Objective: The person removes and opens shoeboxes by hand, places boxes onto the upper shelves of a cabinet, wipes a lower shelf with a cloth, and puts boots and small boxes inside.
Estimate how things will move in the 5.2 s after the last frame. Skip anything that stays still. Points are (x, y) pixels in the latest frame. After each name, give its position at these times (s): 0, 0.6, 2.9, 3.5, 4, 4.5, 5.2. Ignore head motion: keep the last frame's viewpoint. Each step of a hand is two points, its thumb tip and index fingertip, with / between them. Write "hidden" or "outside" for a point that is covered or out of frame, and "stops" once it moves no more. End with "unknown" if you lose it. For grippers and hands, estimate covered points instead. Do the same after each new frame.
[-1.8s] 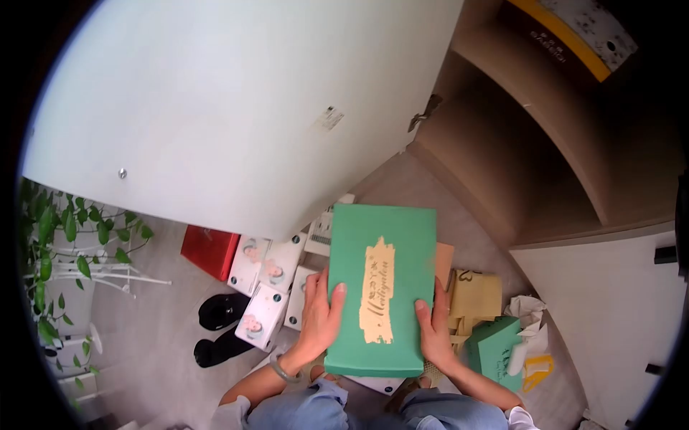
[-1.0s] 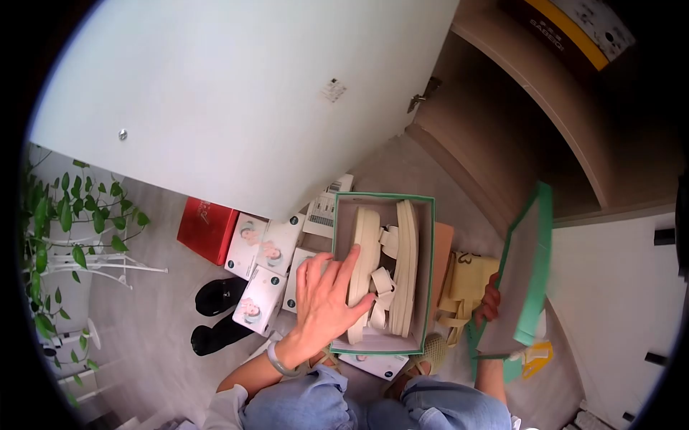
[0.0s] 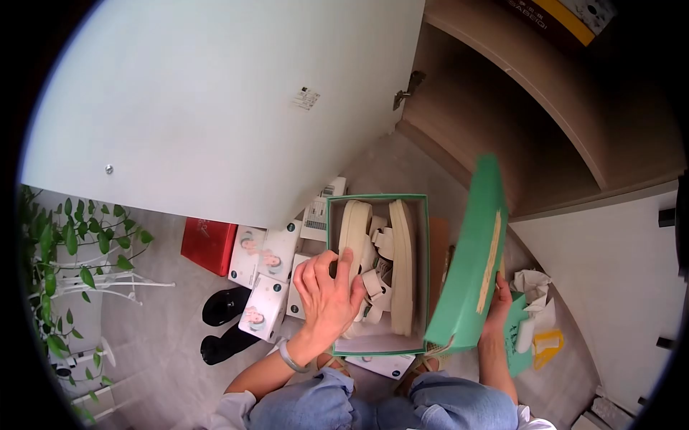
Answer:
green shoebox lid with gold label: (473, 260) (377, 272) (397, 288) (408, 286) (525, 318) (537, 339) (543, 339)
green shoebox base: (378, 275) (378, 275) (394, 298) (405, 302) (498, 317) (513, 336) (522, 331)
left hand: (353, 280)/(346, 253) (334, 288)/(325, 274) (357, 289)/(374, 283) (357, 304)/(369, 289) (399, 344)/(408, 323) (389, 363)/(406, 343) (369, 323)/(365, 319)
right hand: (499, 274)/(480, 266) (419, 289)/(431, 272) (477, 334)/(504, 316) (432, 345)/(453, 296) (517, 358)/(506, 343) (540, 372)/(533, 360) (491, 301)/(504, 279)

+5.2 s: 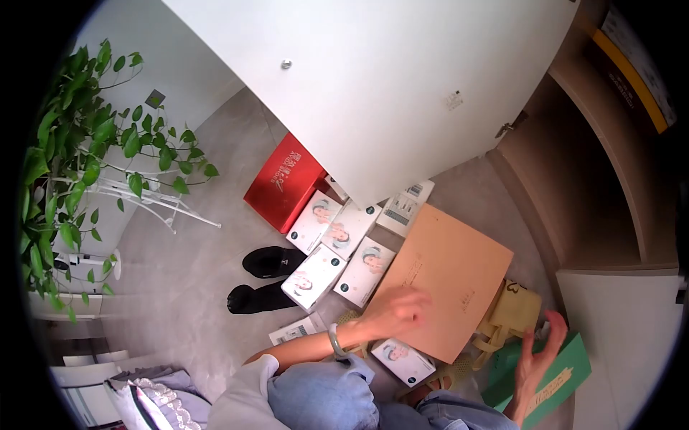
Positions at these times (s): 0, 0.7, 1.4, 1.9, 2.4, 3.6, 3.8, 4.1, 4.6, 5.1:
large orange shoebox: (441, 282) (441, 282) (441, 282) (441, 282) (441, 282) (452, 288) (457, 291) (498, 272) (558, 204) (551, 173)
left hand: (422, 321)/(419, 316) (304, 212)/(292, 193) (413, 310)/(420, 293) (439, 325)/(444, 311) (431, 319)/(438, 306) (379, 301)/(385, 294) (393, 316)/(392, 285) (425, 312)/(421, 265) (496, 237)/(494, 197) (435, 284)/(440, 265)
right hand: (534, 330)/(549, 314) (503, 329)/(509, 315) (463, 374)/(458, 365) outside outside (481, 322)/(470, 318) (479, 323)/(469, 319) (512, 330)/(498, 320) (574, 272)/(557, 264) (565, 239)/(536, 217)

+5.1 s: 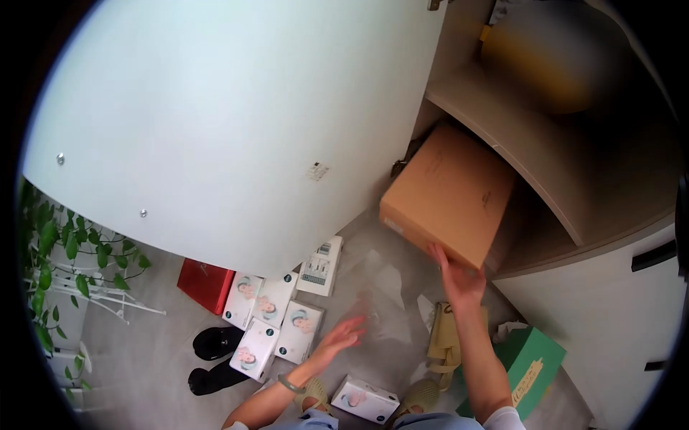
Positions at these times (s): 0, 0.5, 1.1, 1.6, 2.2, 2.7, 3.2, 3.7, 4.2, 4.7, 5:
large orange shoebox: (450, 196) (471, 153) stops
red shoebox: (206, 284) (206, 284) (206, 284) (212, 261) (214, 259) (232, 263) (225, 262) (213, 275) (178, 364) (343, 343) (464, 249)
left hand: (355, 336)/(359, 315) (336, 364)/(345, 351) (224, 317)/(223, 305) (191, 277)/(199, 286) (188, 278)/(193, 274) (215, 276)/(228, 276) (213, 274)/(227, 275) (195, 286)/(203, 283) (156, 417)/(155, 403) (296, 408)/(271, 349) (448, 299)/(423, 247)
right hand: (482, 253)/(447, 241) (502, 178)/(482, 169) (453, 210)/(437, 204) (439, 284)/(425, 279) (412, 301)/(401, 297) (329, 314)/(321, 307) (254, 307)/(263, 284) (252, 312)/(257, 292) (261, 376)/(252, 349) (378, 345)/(358, 338) (477, 283)/(485, 269)

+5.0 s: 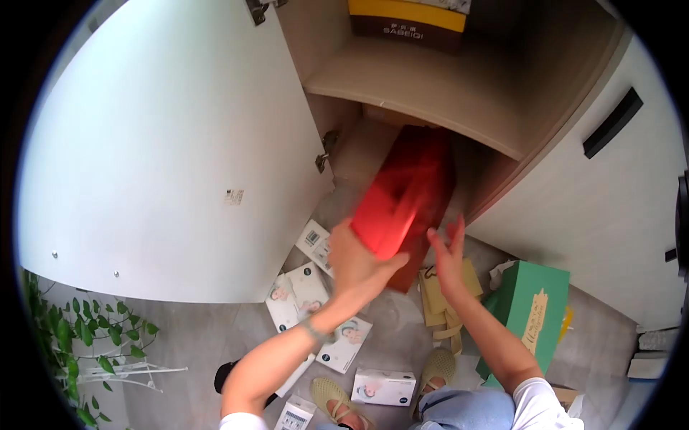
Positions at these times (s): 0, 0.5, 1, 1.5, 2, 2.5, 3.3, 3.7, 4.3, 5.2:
green shoebox lid with gold label: (536, 322) (536, 322) (536, 322) (530, 326) (530, 316) (457, 340) (425, 197) (575, 132) (523, 53) (523, 53)
green shoebox base: (506, 314) (506, 314) (506, 314) (506, 322) (511, 316) (472, 315) (408, 206) (526, 119) (508, 44) (491, 44)
red shoebox: (406, 204) (461, 179) (463, 140) stops
left hand: (402, 256)/(358, 217) (431, 213)/(406, 181) (356, 363)/(358, 356) (397, 356)/(402, 348) (383, 369)/(387, 361) (388, 321)/(408, 308) (286, 179)/(307, 121) (523, 270)/(478, 110) (503, 86)/(474, 39) (483, 331)/(481, 309)
right hand: (433, 232)/(442, 217) (432, 220)/(440, 189) (430, 233)/(426, 212) (542, 367)/(535, 360) (546, 367)/(544, 352) (522, 388)/(537, 331) (503, 314)/(478, 278) (552, 212)/(506, 172) (491, 318)/(474, 315) (532, 331)/(549, 318)

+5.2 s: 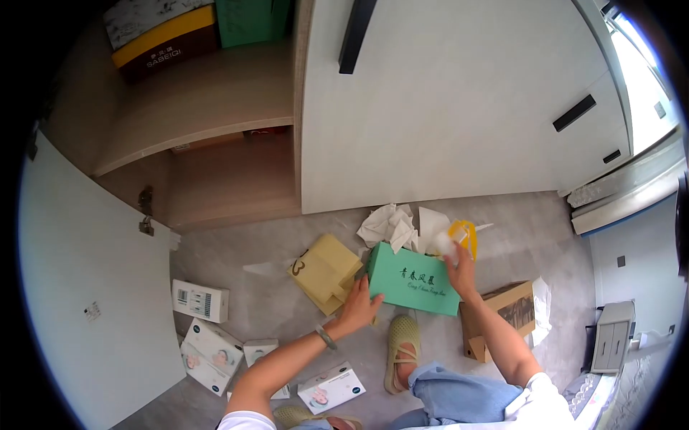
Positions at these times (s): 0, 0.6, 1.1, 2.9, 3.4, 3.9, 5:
green shoebox with black lettering: (415, 279) (410, 280) (349, 319) hidden hidden (169, 128) (162, 136)
yellow fabric bag: (326, 272) (326, 272) (326, 272) (326, 272) (326, 272) (326, 272) (387, 280)
small white case: (447, 247) (481, 277) stops
left hand: (382, 296)/(368, 276) (388, 286)/(361, 272) (373, 325)/(334, 285) unknown
right hand: (438, 265)/(449, 245) (451, 279)/(445, 283) (448, 282)/(430, 280) unknown

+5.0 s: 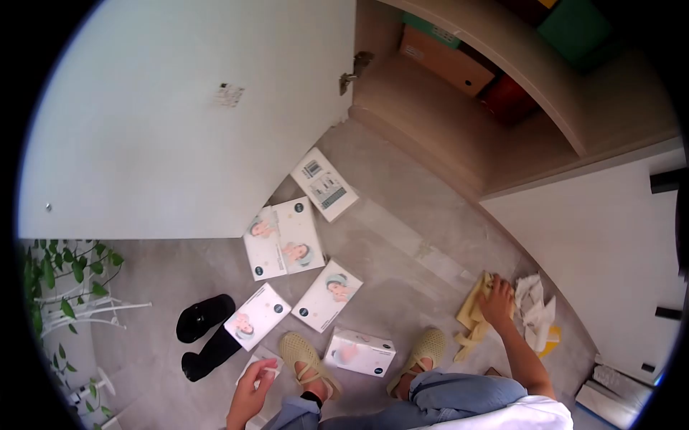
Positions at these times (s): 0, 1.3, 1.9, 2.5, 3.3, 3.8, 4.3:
yellow fabric bag: (477, 306) (479, 336) stops
crumpled white cloth: (532, 306) (532, 306) (530, 307) (449, 324) (460, 118) (382, 94) (434, 85)
left hand: (273, 375)/(273, 364) (298, 337)/(302, 326) (309, 328)/(311, 317) (403, 337)/(409, 309) (317, 316)/(323, 302) (289, 332)/(293, 317) (288, 347)/(289, 334)
right hand: (479, 295)/(497, 276) (547, 326)/(550, 334) (535, 315)/(544, 310) (472, 313)/(462, 292) (440, 122)/(460, 110) (375, 113)/(370, 94) (437, 110)/(431, 92)

